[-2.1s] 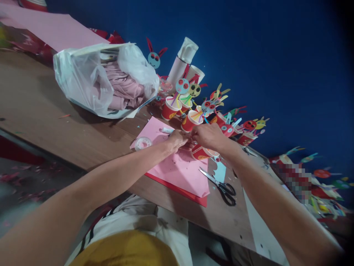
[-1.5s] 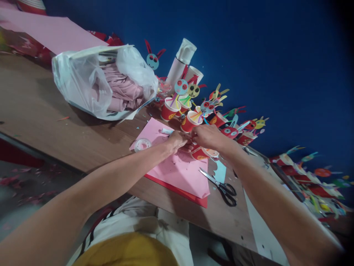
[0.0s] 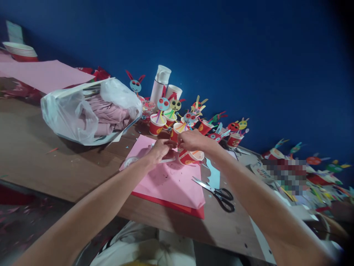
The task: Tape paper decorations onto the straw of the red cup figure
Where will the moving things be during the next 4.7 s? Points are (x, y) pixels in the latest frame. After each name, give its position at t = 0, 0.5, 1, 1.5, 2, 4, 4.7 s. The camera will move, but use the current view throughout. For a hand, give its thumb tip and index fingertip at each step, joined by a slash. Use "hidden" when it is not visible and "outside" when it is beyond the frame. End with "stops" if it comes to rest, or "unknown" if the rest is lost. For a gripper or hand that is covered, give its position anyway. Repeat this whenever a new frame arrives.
right hand: (182, 145)/(182, 146) (183, 145)/(184, 146) (183, 146)/(183, 146) (183, 146)/(182, 146) (182, 146)/(182, 147) (185, 160)/(178, 161) (192, 161)/(204, 142)

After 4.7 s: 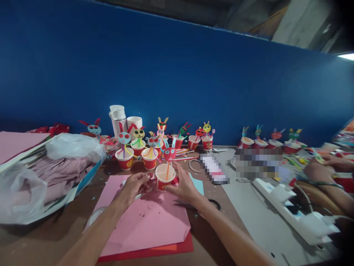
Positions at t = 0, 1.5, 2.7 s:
red cup figure with blue-eared red bunny face: (166, 177) (171, 179) (185, 157)
left hand: (152, 176)/(149, 180) (155, 173)/(154, 174) (143, 172)/(143, 185)
right hand: (166, 187)/(172, 162) (174, 185)/(177, 162) (188, 164)/(192, 147)

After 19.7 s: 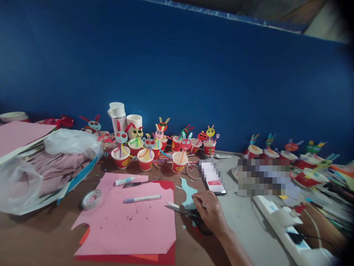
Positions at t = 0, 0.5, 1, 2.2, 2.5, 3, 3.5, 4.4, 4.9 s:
clear tape roll: (91, 199) (91, 199) (91, 199) (162, 199) (161, 202) (163, 204) (164, 206) (161, 205) (169, 204)
right hand: (196, 200)/(193, 202) (194, 203)/(191, 202) (190, 207)/(187, 206) (165, 205)/(163, 195) (162, 208)/(164, 202) (165, 210)/(165, 207) (167, 209)/(167, 212) (167, 211)/(165, 211) (171, 211)/(171, 208)

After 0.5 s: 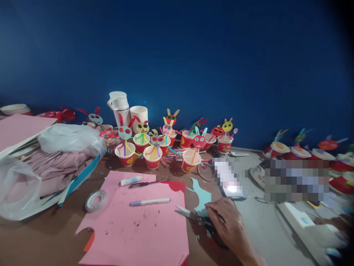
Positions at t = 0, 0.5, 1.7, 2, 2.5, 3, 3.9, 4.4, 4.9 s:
clear tape roll: (96, 200) (96, 200) (172, 205) (171, 208) (173, 210) (175, 214) (172, 212) (181, 210) (179, 214)
right hand: (210, 211)/(206, 209) (205, 216)/(202, 215) (176, 215)/(174, 203) (173, 218)/(175, 211) (177, 221)/(177, 217) (179, 221)/(179, 224) (179, 223)/(176, 222) (183, 222)/(184, 218) (181, 223)/(182, 220)

